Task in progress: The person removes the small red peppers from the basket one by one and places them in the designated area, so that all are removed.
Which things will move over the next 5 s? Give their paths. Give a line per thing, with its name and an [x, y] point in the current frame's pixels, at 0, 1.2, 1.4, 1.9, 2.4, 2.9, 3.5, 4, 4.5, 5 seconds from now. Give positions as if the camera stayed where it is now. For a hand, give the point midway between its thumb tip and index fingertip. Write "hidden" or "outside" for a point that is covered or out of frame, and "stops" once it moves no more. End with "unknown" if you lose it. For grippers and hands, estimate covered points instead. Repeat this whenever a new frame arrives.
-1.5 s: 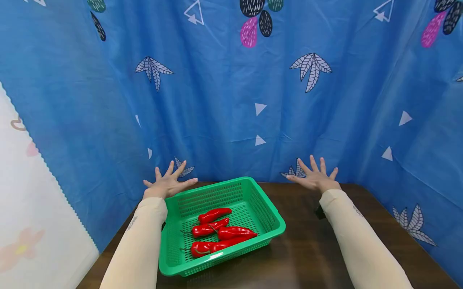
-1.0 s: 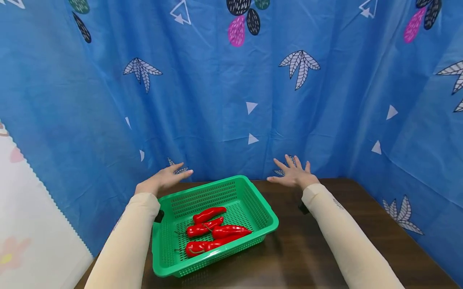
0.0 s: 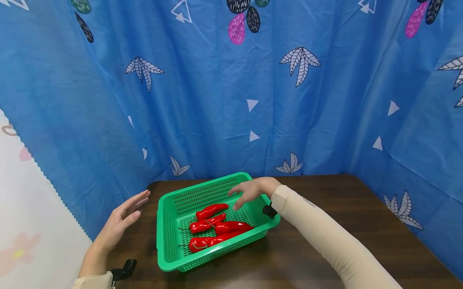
left hand: [140, 202] [166, 231] [166, 234] [165, 239] stops
right hand: [229, 205] [224, 218] [226, 222] [227, 225] [226, 228] [226, 231] [228, 232] [228, 233] [228, 234] [225, 228]

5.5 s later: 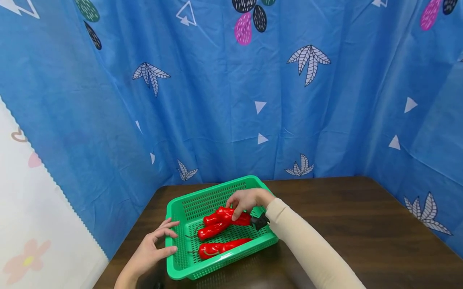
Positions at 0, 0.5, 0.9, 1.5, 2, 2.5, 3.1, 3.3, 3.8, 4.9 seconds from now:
red pepper: [234, 217] [234, 204] [245, 196] [274, 193] [296, 193] [303, 200] [302, 210] [301, 214] [300, 217] [300, 219]
right hand: [229, 220] [227, 200] [239, 185] [271, 182] [295, 182] [303, 190] [302, 202] [301, 206] [300, 210] [300, 212]

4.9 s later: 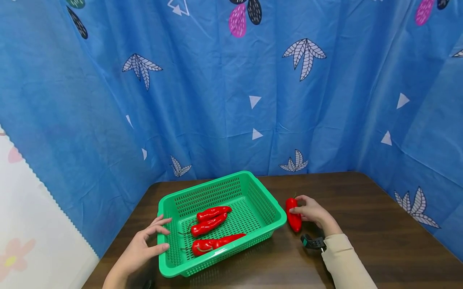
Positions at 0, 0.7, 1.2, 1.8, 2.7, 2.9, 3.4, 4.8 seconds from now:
right hand: [294, 207] [297, 207] [299, 205] [286, 184] [218, 200] [216, 213] [218, 226] [226, 244]

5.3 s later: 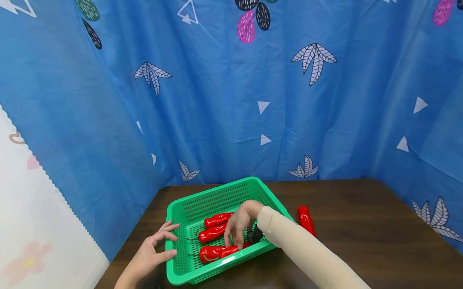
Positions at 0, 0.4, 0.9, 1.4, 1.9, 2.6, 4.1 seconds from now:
red pepper: [234, 249] [233, 250] [233, 248] [233, 242] [231, 234] [236, 216] [285, 194]
right hand: [233, 253] [233, 253] [229, 250] [227, 242] [225, 233] [231, 213] [289, 186]

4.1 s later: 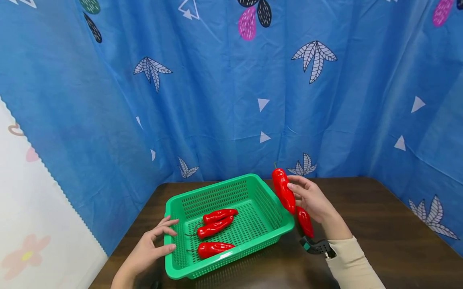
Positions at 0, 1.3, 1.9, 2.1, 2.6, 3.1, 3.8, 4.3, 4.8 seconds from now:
red pepper: [284, 191] [314, 207] [318, 216] [318, 217] [320, 219] [318, 219] stops
right hand: [288, 183] [319, 200] [323, 207] [323, 207] [323, 208] [319, 208] [315, 210] [317, 209] [315, 197]

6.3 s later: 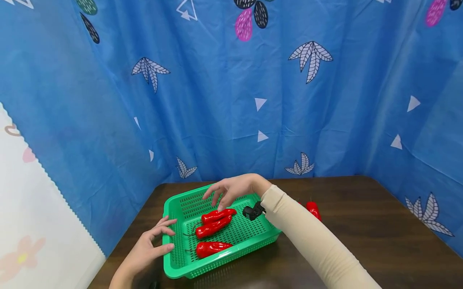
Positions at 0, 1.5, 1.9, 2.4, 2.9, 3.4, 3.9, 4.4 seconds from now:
right hand: [209, 207] [212, 244] [214, 248] [214, 250] [214, 251] stops

